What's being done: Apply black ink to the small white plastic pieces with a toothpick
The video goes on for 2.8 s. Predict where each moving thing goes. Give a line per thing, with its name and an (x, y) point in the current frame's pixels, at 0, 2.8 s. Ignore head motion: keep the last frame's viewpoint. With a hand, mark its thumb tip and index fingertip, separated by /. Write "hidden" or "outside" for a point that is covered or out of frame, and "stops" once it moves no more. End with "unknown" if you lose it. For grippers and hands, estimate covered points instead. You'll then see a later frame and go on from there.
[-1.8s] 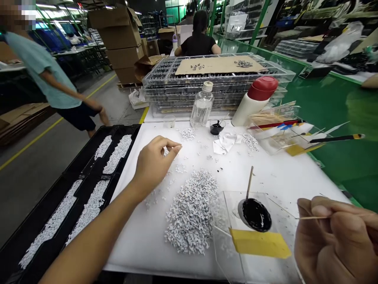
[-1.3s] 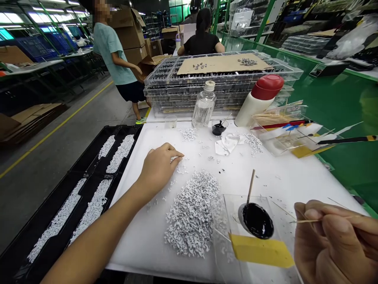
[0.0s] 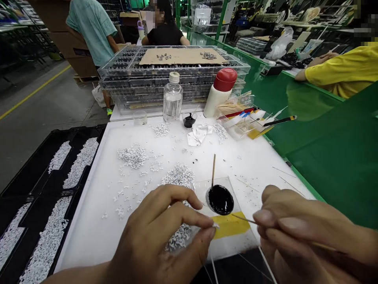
wooden toothpick: (247, 220) (227, 226)
left hand: (191, 212)/(203, 224) (212, 216)/(208, 224)
right hand: (250, 233)/(259, 228) (235, 228)/(226, 218)

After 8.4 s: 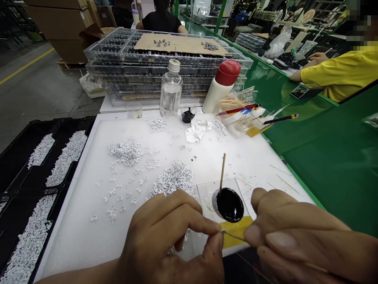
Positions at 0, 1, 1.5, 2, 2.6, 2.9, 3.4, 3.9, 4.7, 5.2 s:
wooden toothpick: (238, 238) hidden hidden (275, 188) (265, 189) (262, 189) (261, 189) (284, 222) (246, 215) (245, 213)
small white plastic piece: (223, 231) (223, 232) (222, 231) (149, 143) hidden hidden hidden hidden hidden hidden
small white plastic piece: hidden hidden hidden hidden hidden hidden (168, 168) (224, 234) (220, 230) (221, 231)
left hand: (203, 218)/(208, 234) (202, 222)/(211, 235) (199, 224)/(209, 235) (151, 141)/(147, 144) (165, 164)/(162, 158) (170, 171)/(167, 163) (169, 167)/(166, 167) (201, 222)/(209, 241) (195, 221)/(206, 238) (197, 221)/(206, 240)

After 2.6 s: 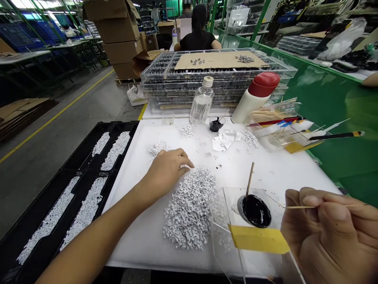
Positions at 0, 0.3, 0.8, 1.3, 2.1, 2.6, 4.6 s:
wooden toothpick: (301, 207) (296, 206) (295, 206) (313, 232) (273, 223) (272, 219) (261, 235)
small white plastic piece: hidden hidden (194, 171) (249, 234) stops
left hand: (192, 168)/(189, 162) (196, 175)/(193, 167) (196, 170)/(193, 170) (227, 221)/(235, 234) (221, 220)/(231, 234) (222, 220)/(230, 236) (227, 223)/(231, 235)
right hand: (311, 193)/(324, 203) (309, 194)/(320, 204) (309, 194)/(319, 201) (351, 224)/(371, 229) (276, 230)/(281, 224) (265, 252)/(294, 229) (258, 266)/(284, 236)

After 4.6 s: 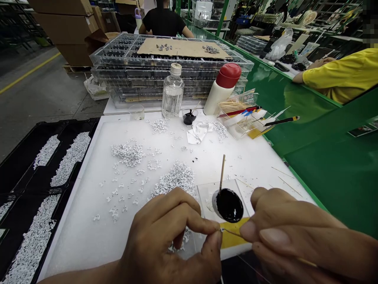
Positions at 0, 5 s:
left hand: (202, 223)/(206, 239) (249, 224)/(226, 219)

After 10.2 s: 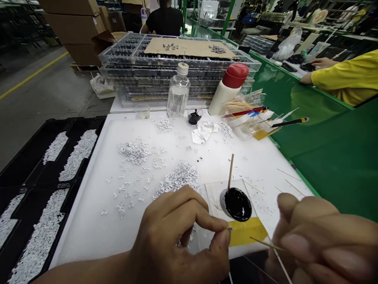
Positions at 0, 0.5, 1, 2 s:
small white plastic piece: (230, 229) (159, 145) (154, 151) hidden
left hand: (210, 219)/(215, 235) (157, 148)/(156, 157) (156, 155)/(153, 155) (177, 166)/(185, 165)

